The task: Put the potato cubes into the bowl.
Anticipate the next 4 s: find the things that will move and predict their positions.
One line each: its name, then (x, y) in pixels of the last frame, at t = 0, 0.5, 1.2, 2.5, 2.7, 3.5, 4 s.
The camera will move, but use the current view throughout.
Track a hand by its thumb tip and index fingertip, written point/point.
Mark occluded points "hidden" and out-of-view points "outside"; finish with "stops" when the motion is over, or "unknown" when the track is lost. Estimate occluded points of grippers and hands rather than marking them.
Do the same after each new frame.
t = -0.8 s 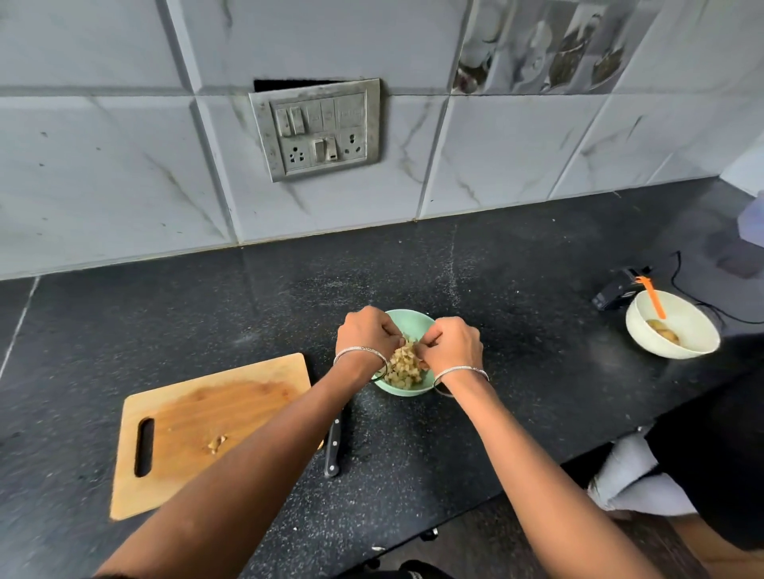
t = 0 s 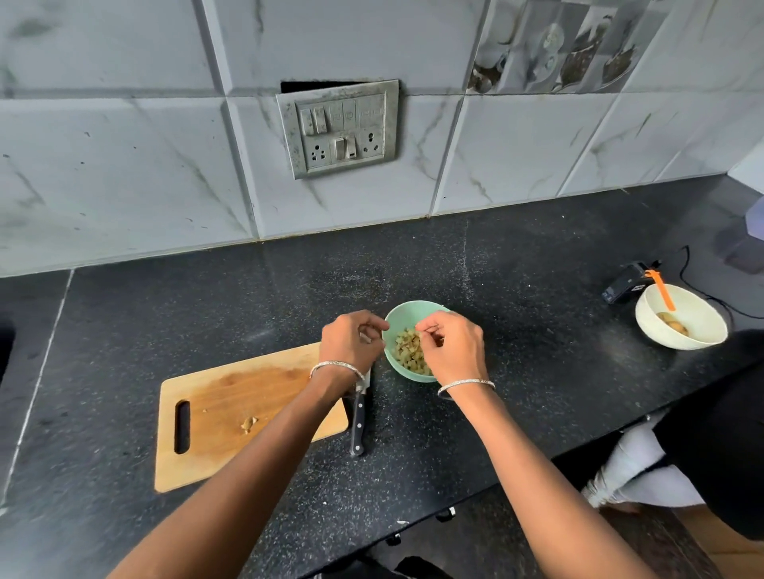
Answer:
small bunch of potato cubes: (248, 424) (248, 424) (239, 433) (342, 370) (375, 345) (432, 341) hidden
left hand: (377, 343)/(388, 330) (240, 394)/(241, 378) (212, 428)/(217, 408) (250, 433)/(245, 426) (280, 447)/(267, 438) (344, 381)/(349, 380) (392, 350)/(416, 343)
right hand: (424, 338)/(416, 331) (315, 379)/(304, 369) (238, 443)/(238, 434) (342, 374)/(335, 362) (376, 348)/(371, 336) (436, 345)/(430, 338) (445, 347)/(438, 339)

